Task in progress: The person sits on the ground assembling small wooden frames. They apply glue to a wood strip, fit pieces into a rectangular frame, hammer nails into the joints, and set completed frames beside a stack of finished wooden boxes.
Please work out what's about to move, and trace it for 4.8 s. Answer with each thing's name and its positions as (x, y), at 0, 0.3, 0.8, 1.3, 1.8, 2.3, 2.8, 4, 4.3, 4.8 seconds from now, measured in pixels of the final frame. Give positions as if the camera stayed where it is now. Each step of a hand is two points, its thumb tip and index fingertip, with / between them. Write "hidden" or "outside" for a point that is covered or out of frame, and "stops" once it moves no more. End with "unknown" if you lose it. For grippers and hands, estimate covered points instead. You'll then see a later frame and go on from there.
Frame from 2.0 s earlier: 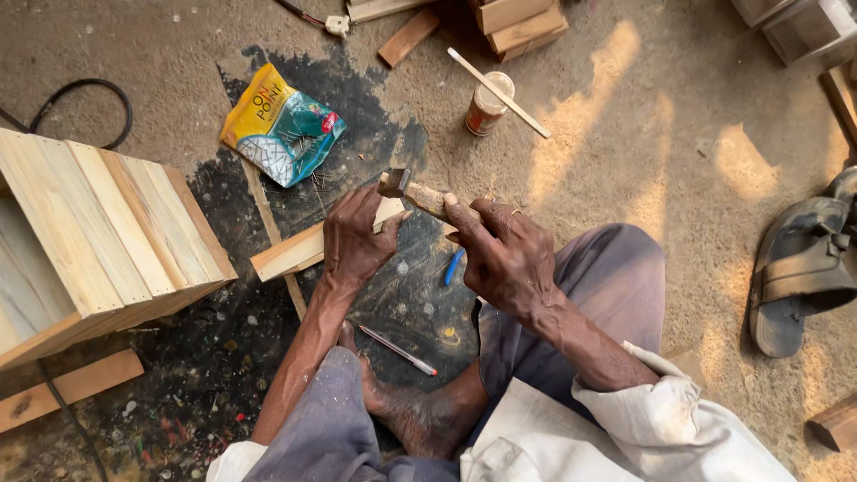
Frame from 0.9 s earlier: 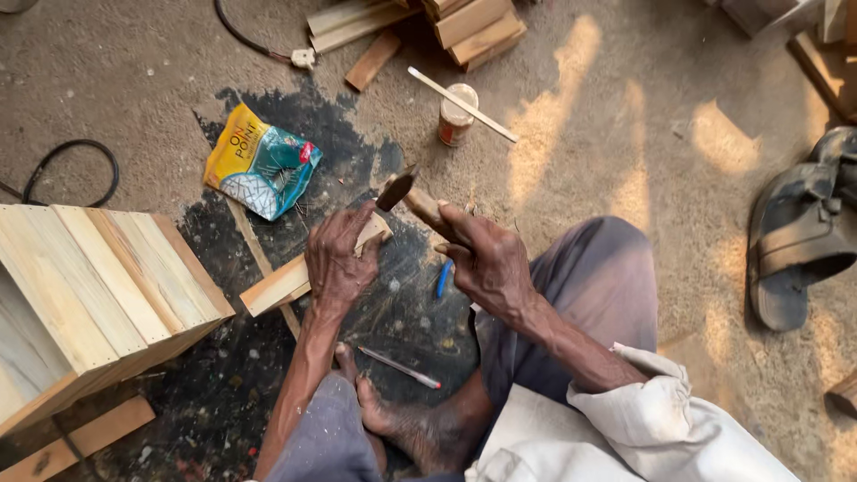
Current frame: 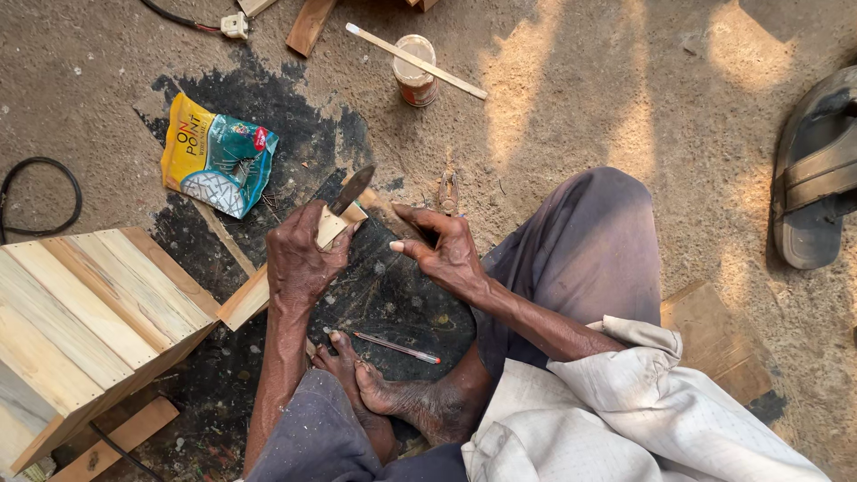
hammer with wooden handle: (379, 206) (382, 204) (372, 206) (373, 201) (376, 197) (371, 197) (370, 194) (370, 192) (379, 205) (443, 257)
small rectangular wooden frame: (279, 272) (278, 272) (288, 271) (293, 264) (292, 263) (292, 263) (294, 259) (293, 262) (292, 263) (299, 254)
left hand: (352, 228)/(329, 207) (355, 228)/(333, 208) (376, 215)/(353, 201) (377, 209)/(354, 195) (377, 209)/(357, 189) (376, 208)/(354, 187) (376, 204)/(348, 176) (375, 205)/(340, 173) (372, 202)/(339, 175) (361, 243)/(326, 223)
right hand: (399, 246)/(400, 207) (401, 243)/(401, 205) (421, 223)/(390, 203) (418, 223)/(387, 203) (418, 220)/(385, 200) (419, 219)/(388, 201) (421, 218)/(387, 196) (419, 216)/(387, 198) (428, 225)/(396, 209) (463, 281)/(456, 228)

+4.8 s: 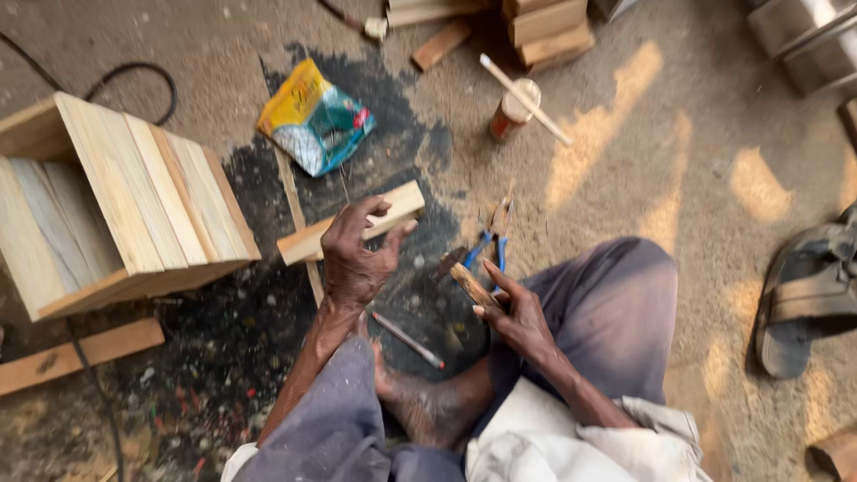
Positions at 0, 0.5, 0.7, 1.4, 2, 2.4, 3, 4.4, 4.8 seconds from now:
hammer with wooden handle: (465, 278) (421, 288) (413, 287) (406, 288) (420, 297) (423, 298) (424, 298) (495, 237) (481, 222)
small rectangular wooden frame: (352, 225) (350, 223) (342, 222) (349, 213) (373, 231) stops
left hand: (409, 235)/(387, 207) (314, 238)/(324, 225) (297, 232)/(308, 221) (315, 188)/(321, 174) (301, 179)/(311, 173) (304, 196)/(315, 190) (314, 201)/(321, 195) (400, 200)/(408, 190) (403, 197)/(412, 188)
right hand: (476, 306)/(485, 257) (434, 320)/(428, 273) (428, 318)/(422, 273) (418, 320)/(413, 276) (434, 327)/(427, 283) (439, 328)/(433, 283) (438, 326)/(432, 283) (488, 275)/(503, 238) (478, 257)/(493, 221)

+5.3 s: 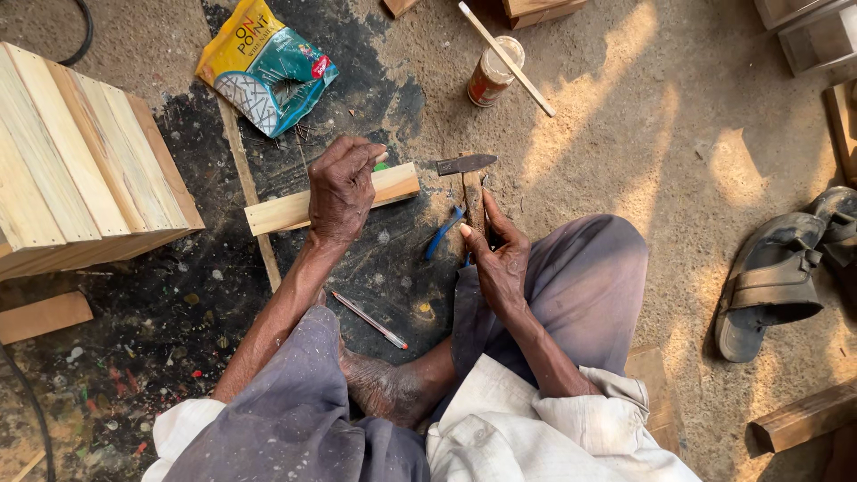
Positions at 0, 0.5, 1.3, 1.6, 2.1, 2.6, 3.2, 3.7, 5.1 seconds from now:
hammer with wooden handle: (473, 191) (469, 199) (493, 207) (484, 206) (471, 198) (468, 199) (461, 197) stops
left hand: (374, 157)/(382, 148) (397, 177)/(400, 169) (409, 176)/(403, 164) (409, 175)/(404, 162) (409, 177)/(404, 163) (409, 178)/(405, 164) (412, 179)/(404, 163) (408, 180)/(403, 162) (410, 174)/(410, 143)
right hand: (462, 229)/(482, 191) (461, 232)/(478, 198) (490, 240)/(534, 197) (494, 239)/(531, 195) (480, 238)/(503, 195) (479, 239)/(496, 199) (477, 238)/(483, 200) (480, 238)/(478, 210) (482, 234)/(471, 204)

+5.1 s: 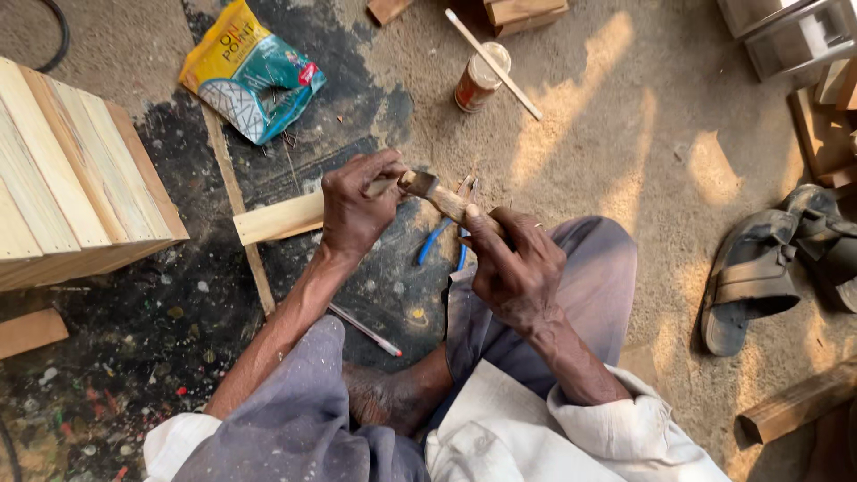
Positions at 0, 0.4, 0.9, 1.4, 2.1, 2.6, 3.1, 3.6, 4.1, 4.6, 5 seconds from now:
left hand: (399, 179)/(399, 149) (402, 180)/(398, 150) (397, 183)/(396, 152) (401, 197)/(396, 160) (385, 193)/(388, 169) (393, 188)/(389, 170) (391, 184)/(387, 166) (391, 186)/(389, 168) (392, 190)/(390, 167) (391, 191)/(380, 137) (399, 196)/(380, 135)
right hand: (474, 236)/(463, 207) (473, 239)/(465, 209) (473, 241)/(460, 212) (483, 241)/(472, 213) (464, 239)/(457, 212) (461, 242)/(454, 212) (468, 238)/(461, 212) (461, 232)/(456, 204) (461, 234)/(453, 202) (454, 224)/(450, 194) (466, 234)/(468, 198)

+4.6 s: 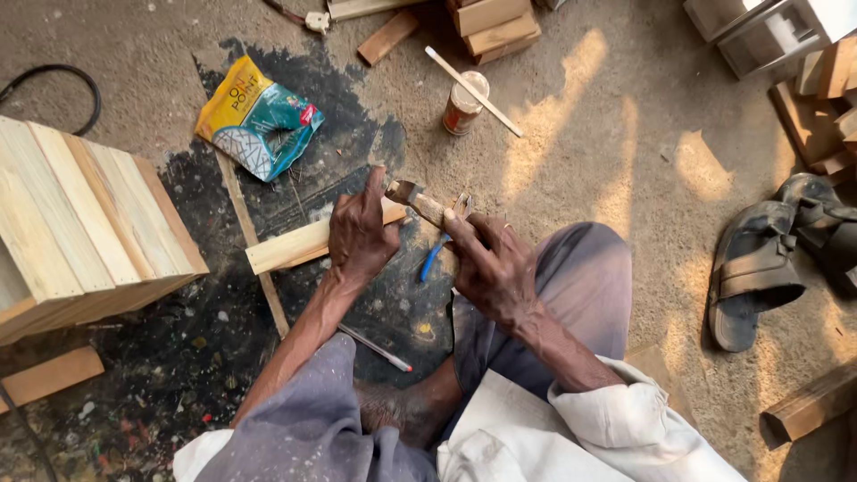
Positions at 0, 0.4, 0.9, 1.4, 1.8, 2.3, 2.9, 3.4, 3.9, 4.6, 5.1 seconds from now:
hammer with wooden handle: (430, 209) (448, 212) (426, 272) (424, 269) (424, 269) (424, 269) (424, 269) (431, 267) (414, 163) (466, 205) (450, 232)
small rectangular wooden frame: (324, 237) (325, 234) (331, 229) (353, 249) (357, 248) (361, 241) (349, 226) (350, 228) (352, 229) (343, 233) (350, 230)
left hand: (392, 215)/(377, 165) (400, 218)/(377, 163) (257, 251)/(249, 240) (289, 290)/(286, 266) (288, 285)/(283, 262) (292, 271)/(304, 268) (316, 278)/(279, 255) (359, 233)/(318, 198) (352, 235)/(319, 199) (309, 252)/(267, 232) (304, 271)/(287, 260)
right hand: (452, 240)/(445, 212) (465, 249)/(463, 215) (440, 263)/(442, 227) (427, 235)/(422, 218) (429, 228)/(425, 213) (430, 222)/(424, 205) (426, 229)/(413, 202) (451, 279)/(443, 247) (435, 190)/(420, 164) (476, 230)/(478, 192) (455, 254)/(458, 226)

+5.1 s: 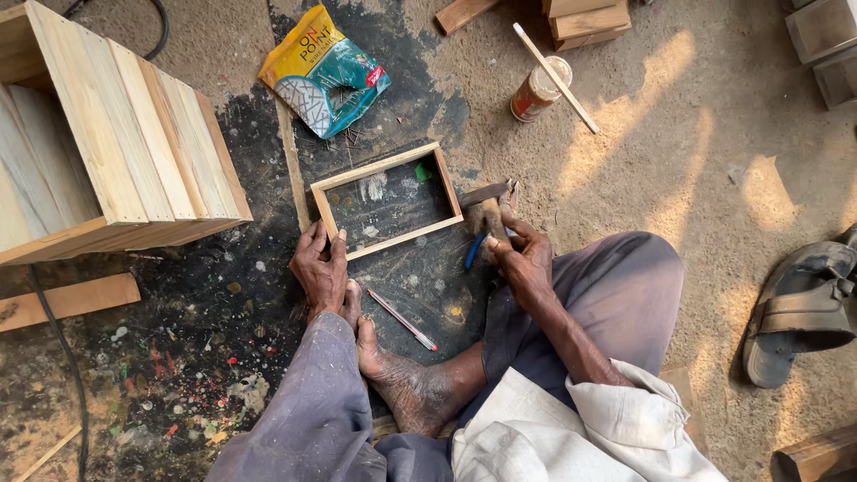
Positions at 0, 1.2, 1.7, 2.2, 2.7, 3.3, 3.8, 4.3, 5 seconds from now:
hammer with wooden handle: (493, 220) (484, 210) (482, 205) (484, 205) (493, 200) (494, 202) (492, 201) (493, 201) (484, 201)
small rectangular wooden frame: (387, 201) (372, 196) (358, 207) (365, 226) (377, 196) stops
left hand: (338, 234)/(322, 221) (300, 164)/(291, 144) (284, 217)/(263, 186) (302, 233)/(289, 205) (319, 228)/(298, 197) (303, 160)/(306, 149) (301, 156)/(304, 148) (302, 154)/(306, 150) (282, 168)/(284, 157)
right hand: (491, 243)/(498, 215) (474, 229)/(481, 203) (476, 228)/(490, 197) (478, 229)/(492, 198) (487, 223)/(502, 193) (491, 227)/(506, 196) (489, 227)/(504, 198) (490, 226)/(505, 198) (476, 224)/(491, 196)

